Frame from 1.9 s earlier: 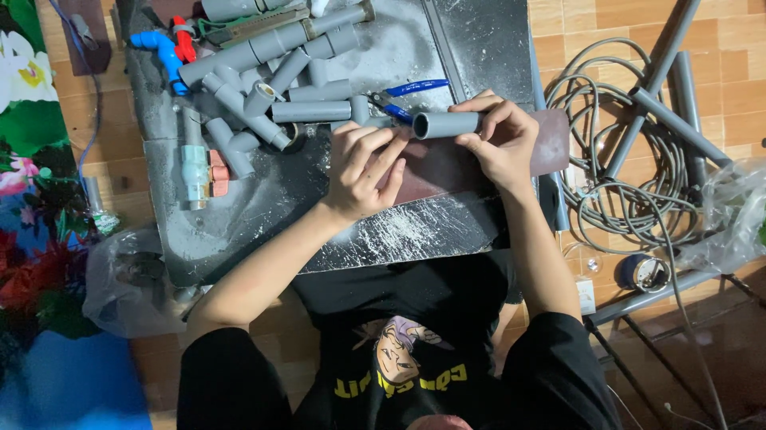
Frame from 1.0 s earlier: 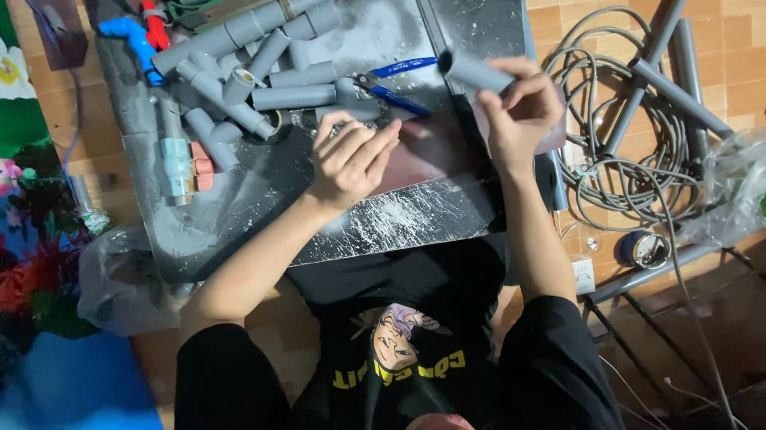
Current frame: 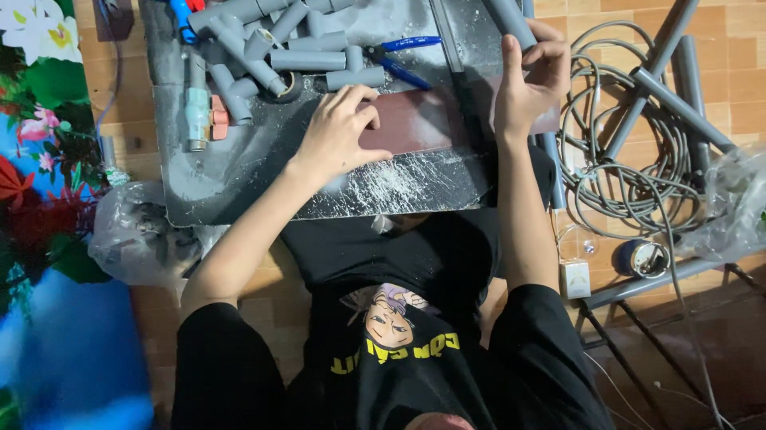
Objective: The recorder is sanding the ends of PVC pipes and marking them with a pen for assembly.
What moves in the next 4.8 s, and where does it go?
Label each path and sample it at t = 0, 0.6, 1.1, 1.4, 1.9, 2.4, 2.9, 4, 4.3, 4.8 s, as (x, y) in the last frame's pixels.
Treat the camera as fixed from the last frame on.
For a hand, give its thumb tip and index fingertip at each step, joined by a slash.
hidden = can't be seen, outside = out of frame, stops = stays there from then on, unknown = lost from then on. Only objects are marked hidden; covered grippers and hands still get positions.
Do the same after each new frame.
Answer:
short gray PVC pipe: (509, 18) (507, 21) (500, 21) (496, 22) (495, 10) (503, 27) (501, 17) (522, 33) (519, 38) (497, 57)
small reddish-brown sandpaper sheet: (405, 123) (403, 130) (365, 149) (328, 169) (267, 183) (39, 342) (135, 357) (399, 132) (416, 140) (417, 134)
left hand: (388, 157)/(370, 129) (380, 182)/(366, 145) (363, 204)/(338, 177) (328, 226)/(305, 197) (262, 234)/(249, 210) (103, 332)/(106, 335) (162, 360)/(162, 362) (374, 169)/(374, 148) (407, 190)/(410, 136) (405, 169)/(413, 128)
right hand: (508, 39)/(527, 57) (505, 36)/(524, 55) (502, 37)/(520, 56) (499, 36)/(518, 54) (504, 33)/(522, 52) (510, 32)/(516, 61) (511, 33)/(526, 54) (521, 42)/(551, 31) (511, 45)/(558, 25) (490, 58)/(516, 28)

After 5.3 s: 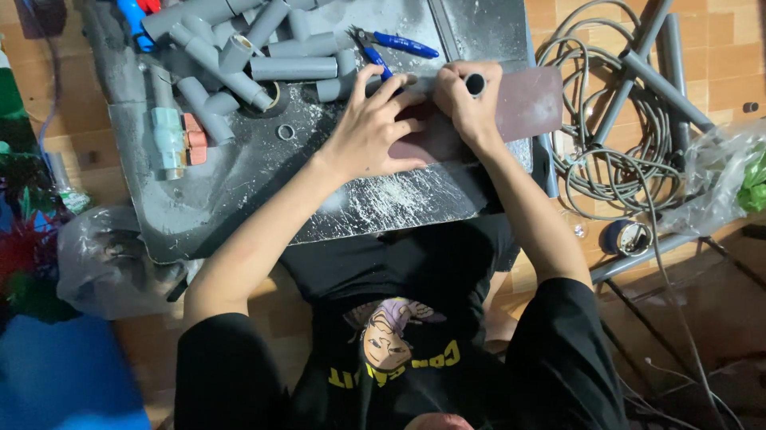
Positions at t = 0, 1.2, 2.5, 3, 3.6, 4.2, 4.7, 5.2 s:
short gray PVC pipe: (474, 85) (463, 100) (473, 112) (471, 134) (467, 133) (458, 136) (473, 112) (491, 59)
small reddish-brown sandpaper sheet: (431, 134) (423, 132) (424, 130) (421, 133) (417, 134) (413, 135) (420, 132) (413, 140)
left hand: (422, 167)/(414, 131) (424, 161)/(418, 130) (424, 168)/(428, 82) (420, 169)/(427, 88) (420, 168)/(425, 96) (422, 167)/(420, 102) (421, 169)/(419, 102) (414, 127)/(409, 100)
right hand: (442, 73)/(451, 102) (439, 90)/(442, 105) (443, 111)/(447, 125) (442, 124)/(446, 128) (445, 124)/(452, 138) (433, 129)/(440, 140) (442, 117)/(446, 127) (550, 24)/(496, 49)

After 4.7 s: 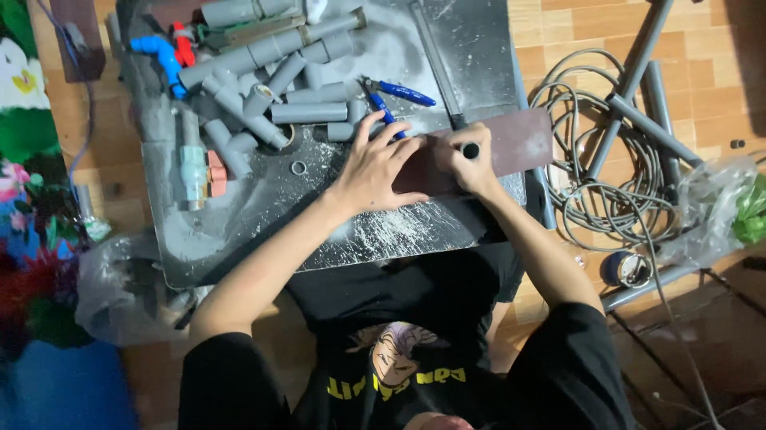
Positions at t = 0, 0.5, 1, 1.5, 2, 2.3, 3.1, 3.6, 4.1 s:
short gray PVC pipe: (470, 150) (482, 106) (454, 116) (446, 128) (441, 130) (431, 120) stops
left hand: (425, 202)/(421, 143) (417, 165)/(413, 141) (389, 136)/(391, 126) (401, 146)/(396, 139) (397, 145)/(393, 143) (387, 133)/(378, 134) (383, 130)/(377, 126) (390, 137)/(392, 117) (390, 142)/(391, 117)
right hand: (442, 155)/(447, 164) (529, 78)/(486, 97) (487, 94)/(460, 103) (462, 118)/(446, 116) (454, 122)/(440, 117) (433, 118)/(433, 108) (420, 131)/(434, 110) (428, 117)/(432, 118) (440, 115)/(440, 127)

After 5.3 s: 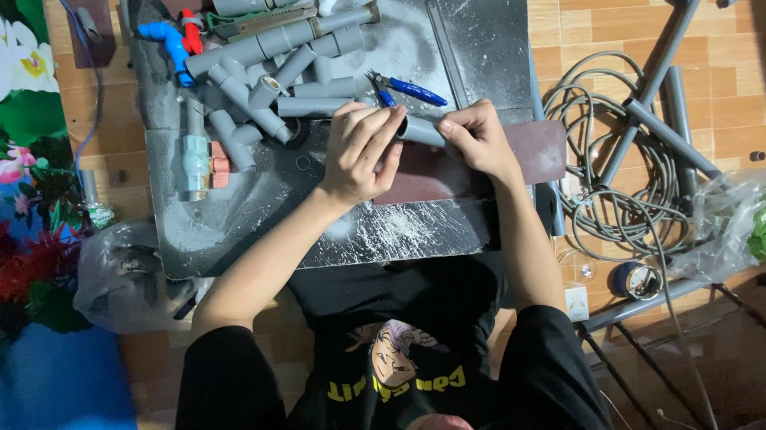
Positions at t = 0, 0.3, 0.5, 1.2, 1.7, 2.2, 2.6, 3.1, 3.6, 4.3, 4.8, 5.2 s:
short gray PVC pipe: (431, 133) (427, 131) (431, 126) (500, 117) (472, 147) (474, 151) (484, 151) (481, 162) (470, 166) (435, 181) (446, 160) (446, 160)
small reddish-brown sandpaper sheet: (421, 174) (421, 174) (421, 174) (421, 174) (440, 170) (434, 168) (440, 167) (437, 170) (429, 171) (428, 163) stops
left hand: (398, 140)/(401, 106) (396, 139)/(401, 108) (395, 136)/(403, 109) (411, 144)/(413, 132) (433, 196)/(434, 160) (434, 197)/(434, 157) (433, 197)/(431, 158) (432, 198)/(429, 162) (432, 197)/(430, 162) (428, 188)/(434, 132) (423, 188)/(453, 152) (427, 185)/(445, 151)
right hand: (440, 124)/(442, 144) (438, 123)/(447, 142) (439, 123)/(443, 130) (481, 127)/(500, 110) (441, 136)/(456, 155) (446, 129)/(453, 157) (459, 130)/(461, 160) (455, 145)/(466, 170) (442, 148)/(454, 170) (423, 205)/(431, 185) (463, 162)/(465, 146) (523, 311)/(459, 319)

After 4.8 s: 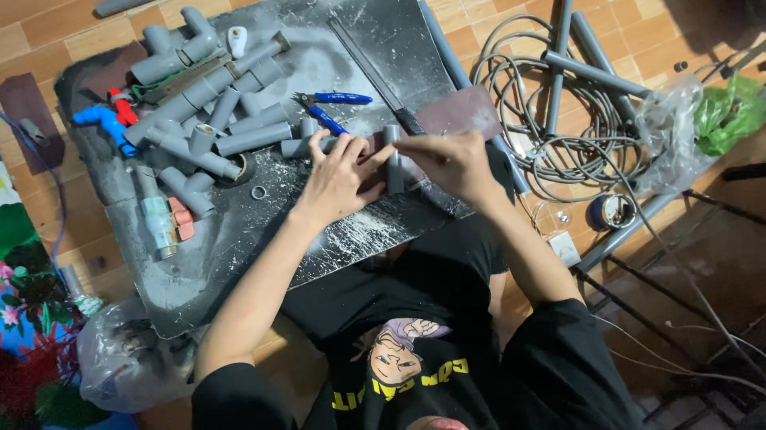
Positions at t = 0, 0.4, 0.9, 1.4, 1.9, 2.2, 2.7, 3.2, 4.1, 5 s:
short gray PVC pipe: (394, 159) (394, 159) (394, 159) (394, 159) (394, 159) (394, 159) (390, 160) (394, 177) (380, 181) (434, 126)
left hand: (382, 189)/(397, 148) (384, 186)/(389, 150) (392, 189)/(393, 143) (390, 191)/(393, 146) (389, 194)/(393, 148) (389, 194)/(393, 148) (386, 194)/(387, 143) (378, 174)/(370, 159) (378, 183)/(361, 155) (389, 191)/(380, 158)
right hand: (406, 155)/(403, 140) (418, 281)/(382, 306) (418, 265)/(389, 291) (437, 210)/(425, 221) (458, 312)/(432, 318) (499, 328)/(468, 328) (387, 186)/(404, 148) (399, 199)/(398, 175) (397, 198)/(385, 179) (414, 132)/(415, 134)

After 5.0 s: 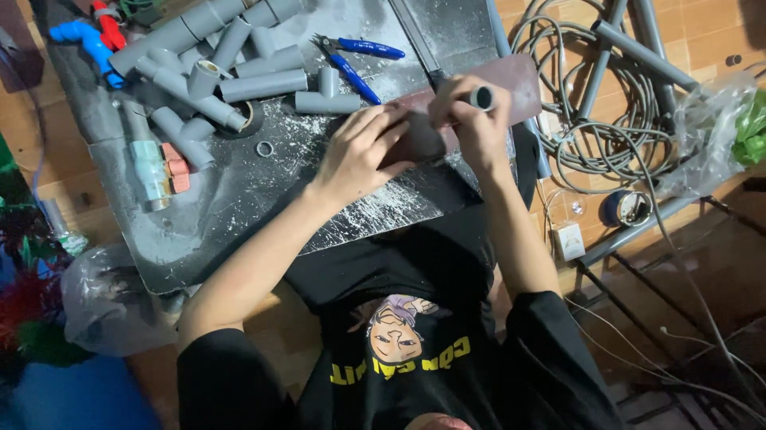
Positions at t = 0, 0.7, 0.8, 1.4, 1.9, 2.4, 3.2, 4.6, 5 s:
short gray PVC pipe: (476, 100) (440, 98) (447, 93) (451, 90) (451, 92) (455, 93) (456, 94) (447, 118) (452, 105)
left hand: (411, 166)/(407, 128) (399, 151)/(399, 129) stops
right hand: (455, 104)/(454, 106) (413, 74)/(420, 108) (416, 77)/(418, 108) (425, 71)/(428, 104) (424, 73)/(428, 106) (428, 74)/(433, 106) (432, 77)/(439, 110) (426, 97)/(436, 120) (423, 96)/(435, 121)

